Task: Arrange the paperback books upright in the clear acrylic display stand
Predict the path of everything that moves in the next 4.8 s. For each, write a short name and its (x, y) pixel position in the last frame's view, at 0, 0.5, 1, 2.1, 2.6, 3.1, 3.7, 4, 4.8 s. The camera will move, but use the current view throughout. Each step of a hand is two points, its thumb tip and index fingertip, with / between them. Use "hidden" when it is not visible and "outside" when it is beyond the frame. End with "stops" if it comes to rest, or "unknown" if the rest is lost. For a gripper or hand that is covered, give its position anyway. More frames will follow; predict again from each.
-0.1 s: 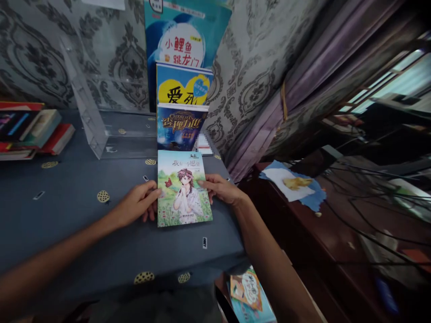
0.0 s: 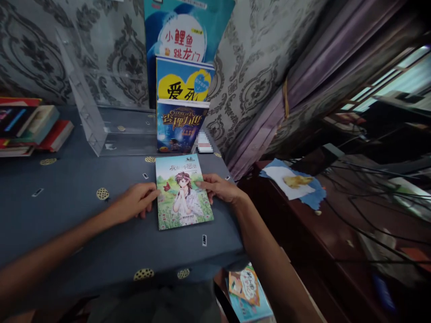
left hand: (163, 191)/(154, 201) (172, 191)/(173, 183) (169, 194)/(171, 192) (182, 178)/(188, 172) (186, 193)/(201, 192) (183, 217)/(211, 218) (166, 177)/(173, 168) (165, 177)/(175, 170) (162, 172)/(164, 164)
right hand: (194, 185)/(192, 187) (193, 181)/(201, 182) (147, 180)/(142, 173) (201, 155)/(188, 157) (199, 156)/(186, 159) (195, 158)/(185, 161) (155, 200)/(144, 183) (166, 209)/(147, 193) (190, 194)/(187, 179)

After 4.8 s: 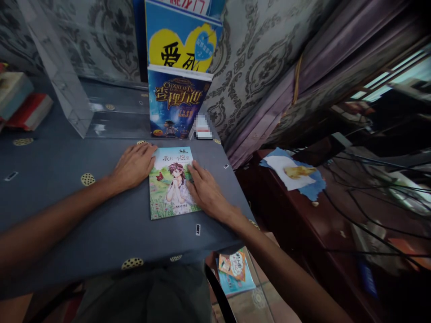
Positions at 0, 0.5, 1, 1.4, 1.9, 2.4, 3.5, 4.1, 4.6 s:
green paperback with a girl on the cover: (174, 180) (174, 180) (174, 180) (177, 181) (172, 171) (167, 155) (172, 150) (165, 164) (142, 181)
left hand: (155, 157)/(158, 149) (154, 157)/(158, 150) (151, 149)/(154, 144) (167, 164)/(167, 157) (168, 165)/(168, 154) (162, 154)/(165, 139) (161, 165)/(170, 154) (157, 157)/(164, 145) (143, 161)/(151, 158)
right hand: (186, 181)/(183, 165) (174, 163)/(178, 150) (174, 163)/(178, 150) (178, 161)/(182, 148) (182, 156)/(187, 142) (184, 159)/(182, 149) (179, 169)/(174, 164) (195, 154)/(185, 156) (180, 169)/(183, 168)

